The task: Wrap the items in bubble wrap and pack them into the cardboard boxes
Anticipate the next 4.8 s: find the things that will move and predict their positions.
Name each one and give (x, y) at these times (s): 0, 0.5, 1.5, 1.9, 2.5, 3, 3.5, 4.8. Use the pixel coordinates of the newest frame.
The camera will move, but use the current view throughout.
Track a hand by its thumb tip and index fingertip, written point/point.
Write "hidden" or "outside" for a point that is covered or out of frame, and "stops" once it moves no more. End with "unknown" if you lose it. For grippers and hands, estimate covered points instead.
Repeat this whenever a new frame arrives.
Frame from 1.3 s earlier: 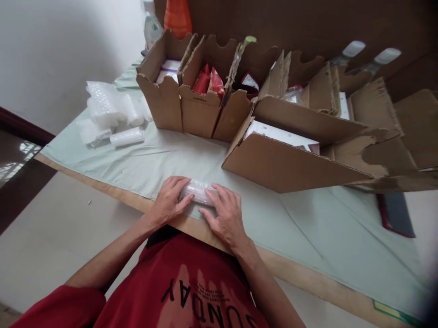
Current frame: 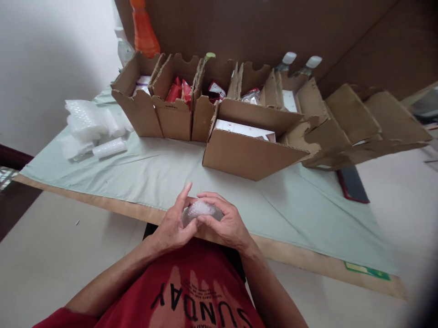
bubble wrap strip: (202, 212) (224, 218) (290, 141) (290, 141) (290, 150) (299, 131) (275, 147) (385, 218)
cardboard box with white carton: (255, 144) (255, 144) (255, 144) (255, 144) (256, 146) (250, 124) (233, 142) (376, 188)
left hand: (197, 218)/(191, 182) (210, 226)/(219, 208) (205, 192)/(212, 186) (205, 191)/(211, 187) (230, 160)/(217, 146) (207, 156)/(195, 143) (190, 167)/(181, 148) (289, 210)/(297, 181)
right hand: (199, 215)/(197, 201) (236, 219)/(236, 212) (290, 134)/(295, 140) (296, 126)/(303, 134) (269, 171)/(275, 160) (262, 165)/(265, 159) (248, 169)/(253, 157) (313, 223)/(345, 221)

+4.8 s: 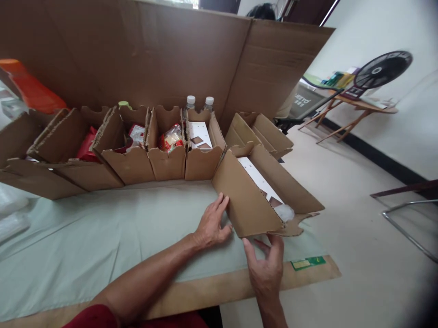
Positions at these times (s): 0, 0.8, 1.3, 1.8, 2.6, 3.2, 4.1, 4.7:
bubble wrap strip: (285, 213) (243, 158) hidden hidden hidden hidden hidden hidden
cardboard box with white carton: (264, 196) (239, 149) (236, 148) (231, 142) stops
cardboard box with white carton: (203, 148) (203, 148) (203, 148) (203, 148) (202, 144) (250, 240) (165, 179) (153, 182)
left hand: (228, 227)/(227, 196) (227, 212)/(220, 192) (226, 212)/(221, 193) (226, 212)/(221, 193) (186, 267)/(195, 252) (170, 248)/(166, 215) (133, 224)/(124, 201) outside
right hand: (245, 236)/(265, 225) (224, 196)/(226, 179) (221, 194)/(223, 175) (221, 194)/(223, 176) (206, 163)/(205, 147) (320, 315)/(355, 278) (189, 213)/(194, 202) (188, 216)/(193, 208)

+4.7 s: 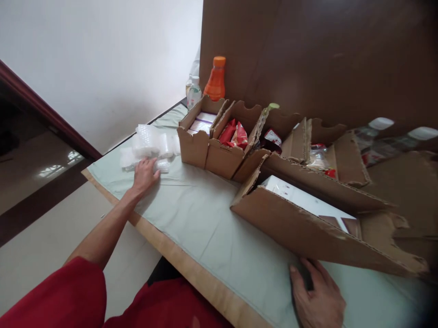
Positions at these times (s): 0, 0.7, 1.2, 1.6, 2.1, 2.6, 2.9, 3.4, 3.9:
bubble wrap strip: (157, 167) (196, 205) (196, 210) (197, 212) (245, 260) (256, 270) (268, 284) (276, 284) (264, 273)
left hand: (158, 171)/(159, 163) (216, 229)/(214, 208) (192, 196)/(195, 183) (170, 175)/(177, 168) (203, 209)/(203, 198) (216, 226)/(210, 228) (214, 229)/(210, 215) (218, 235)/(220, 217) (215, 248)/(221, 228)
right hand: (293, 265)/(296, 257) (288, 287)/(285, 272) (216, 230)/(201, 212) (238, 254)/(224, 246) outside/(340, 327) (295, 300)/(289, 281) outside/(335, 318) outside/(343, 312) (313, 312)/(323, 293)

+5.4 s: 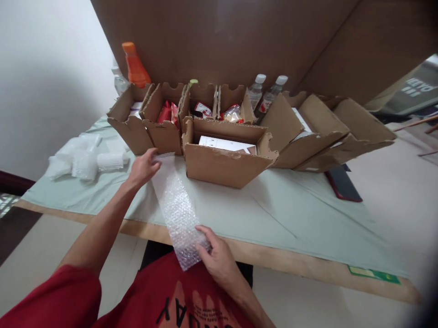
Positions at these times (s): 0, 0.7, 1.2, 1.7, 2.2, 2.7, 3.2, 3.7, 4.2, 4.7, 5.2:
bubble wrap strip: (177, 211) (168, 192) (167, 189) (168, 193) (170, 194) (172, 199) (173, 204) (176, 212) (178, 208) (197, 218) (236, 190)
left hand: (160, 163)/(158, 151) (156, 241)/(164, 219) (161, 218)/(157, 200) (162, 227)/(167, 220) (162, 221)/(163, 211) (162, 217)/(164, 210) (164, 214)/(164, 205) (166, 213)/(168, 203) (166, 213)/(163, 201) (194, 222)/(188, 194) (187, 194)/(192, 178)
right hand: (200, 243)/(195, 225) (187, 215)/(181, 216) (185, 227)/(177, 218) (179, 219)/(172, 220) (181, 223)/(173, 218) (183, 223)/(177, 214) (183, 220)/(180, 208) (186, 220)/(182, 210) (184, 213)/(182, 203) (197, 223)/(196, 204) (246, 179)/(247, 172)

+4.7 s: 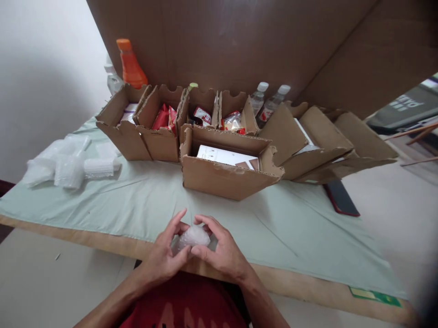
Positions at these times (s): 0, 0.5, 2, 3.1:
bubble wrap strip: (194, 238) (240, 218) (195, 154) (140, 180)
cardboard box with white carton: (229, 166) (229, 166) (229, 166) (179, 178)
left hand: (190, 243)/(184, 209) (183, 213)/(189, 191) (186, 203)/(189, 198) (157, 202)/(151, 195)
right hand: (193, 246)/(193, 222) (253, 206)/(253, 197) (192, 154)/(191, 153) (208, 214)/(224, 184)

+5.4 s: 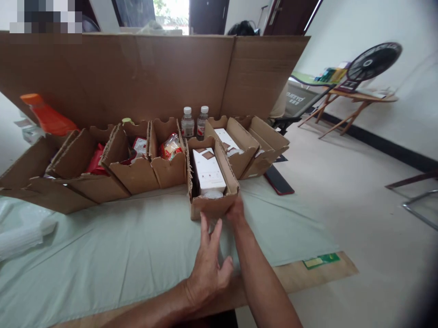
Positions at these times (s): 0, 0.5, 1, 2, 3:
cardboard box with white carton: (210, 179) (205, 153) (201, 150) stops
cardboard box with clear snack bag: (169, 153) (169, 153) (169, 153) (169, 153) (217, 231)
left hand: (227, 260)/(222, 220) (220, 211)/(216, 187) (208, 267)/(221, 252) (211, 268)/(220, 255) (142, 259)/(144, 239)

